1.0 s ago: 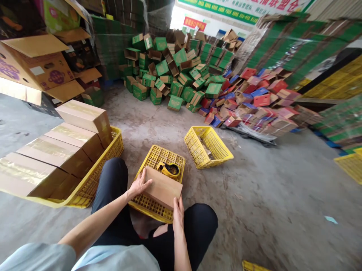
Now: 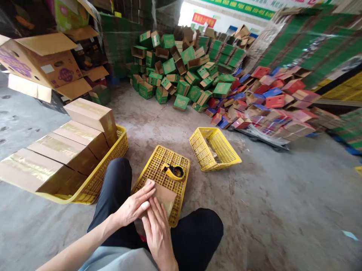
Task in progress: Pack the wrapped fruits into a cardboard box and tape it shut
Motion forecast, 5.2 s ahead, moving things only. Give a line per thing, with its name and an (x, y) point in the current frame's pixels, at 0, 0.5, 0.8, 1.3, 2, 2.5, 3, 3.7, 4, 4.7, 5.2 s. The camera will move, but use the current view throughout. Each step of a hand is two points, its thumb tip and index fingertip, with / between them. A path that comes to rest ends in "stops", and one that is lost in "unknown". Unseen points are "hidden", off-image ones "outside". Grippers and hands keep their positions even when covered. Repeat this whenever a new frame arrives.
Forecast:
small taped brown cardboard box: (158, 203) (156, 190) (167, 193) (169, 196) (168, 194) stops
left hand: (150, 204)/(157, 189) (149, 187)/(151, 171) (162, 206)/(164, 178) (162, 216)/(170, 189) (165, 216)/(170, 195) (164, 196)/(166, 176) (157, 187)/(161, 176) (159, 188)/(163, 177) (161, 195)/(166, 181) (162, 215)/(172, 194) (157, 211)/(160, 186)
right hand: (146, 218)/(146, 200) (164, 199)/(167, 191) (167, 210)/(179, 198) (166, 212)/(176, 197) (174, 199)/(174, 185) (168, 212)/(176, 198) (157, 194)/(160, 180) (162, 192)/(165, 178) (171, 201)/(177, 187) (164, 211)/(175, 197) (163, 214)/(170, 200)

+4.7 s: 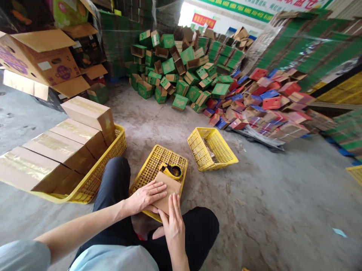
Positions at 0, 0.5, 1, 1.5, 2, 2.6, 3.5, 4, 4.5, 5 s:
small taped brown cardboard box: (166, 193) (165, 192) (165, 192) (165, 192) (165, 195) (168, 196) (148, 183) (161, 189) (162, 192) (162, 195)
left hand: (159, 214)/(169, 193) (154, 210)/(158, 185) (154, 210)/(157, 185) (157, 213)/(158, 183) (157, 213)/(157, 186) (159, 214)/(167, 192) (140, 177)/(137, 166) (143, 180)/(144, 171) (151, 192)/(148, 176) (155, 201)/(162, 190)
right hand: (161, 210)/(172, 195) (160, 213)/(167, 199) (154, 190)/(158, 177) (165, 207)/(169, 192) (184, 207)/(179, 193) (167, 219)/(171, 207) (155, 197)/(159, 188) unknown

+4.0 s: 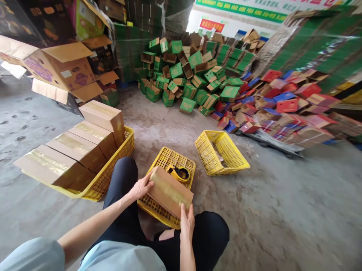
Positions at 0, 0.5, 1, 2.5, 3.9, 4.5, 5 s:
left hand: (151, 182)/(152, 172) (158, 194)/(156, 178) (163, 203)/(170, 193) (160, 212)/(168, 199) (156, 204)/(156, 188) (158, 187)/(155, 174) (159, 192)/(154, 174)

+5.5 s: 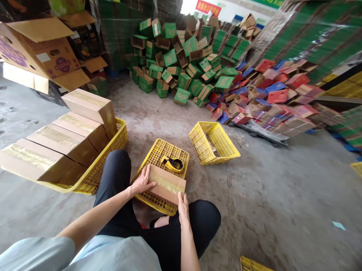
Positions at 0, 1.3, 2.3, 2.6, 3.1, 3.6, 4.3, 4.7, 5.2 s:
left hand: (155, 182)/(149, 165) (152, 175)/(149, 165) (172, 209)/(178, 193) (172, 205)/(181, 196) (172, 205)/(180, 196) (168, 202)/(172, 192) (148, 179)/(145, 170) (152, 176)/(159, 173) (154, 197)/(160, 179)
right hand: (180, 190)/(182, 190) (150, 185)/(152, 177) (183, 195)/(182, 191) (182, 203)/(180, 198) (182, 201)/(182, 196) (183, 199)/(178, 199) (186, 197)/(188, 185) (157, 200)/(165, 187) (167, 201)/(170, 188)

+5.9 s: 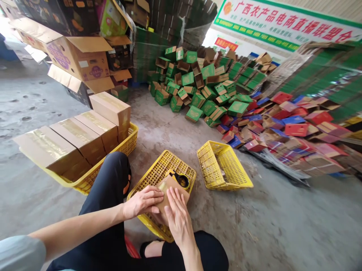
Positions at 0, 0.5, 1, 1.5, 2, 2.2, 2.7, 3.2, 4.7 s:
small taped brown cardboard box: (169, 198) (167, 200) (168, 201) (172, 201) (172, 203) (167, 204) (149, 196) (160, 196) (164, 201)
left hand: (157, 212)/(165, 199) (158, 212)/(166, 198) (156, 212)/(163, 198) (165, 211)/(174, 200) (164, 218)/(175, 200) (159, 225)/(170, 199) (136, 214)/(145, 187) (143, 194)/(142, 177) (142, 205)/(147, 184)
right hand: (165, 206)/(169, 188) (163, 191)/(169, 174) (160, 198)/(167, 179) (154, 231)/(166, 209) (179, 217)/(183, 201) (169, 229)/(177, 209) (161, 211)/(163, 202) unknown

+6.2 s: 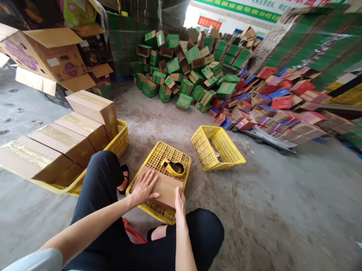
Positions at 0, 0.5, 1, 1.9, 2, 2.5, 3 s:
left hand: (159, 195)/(159, 176) (163, 201)/(166, 183) (144, 182)/(141, 170) (151, 200)/(156, 176) (150, 200)/(157, 176) (155, 196)/(160, 177) (162, 196)/(164, 173)
right hand: (178, 186)/(179, 187) (183, 190)/(171, 191) unknown

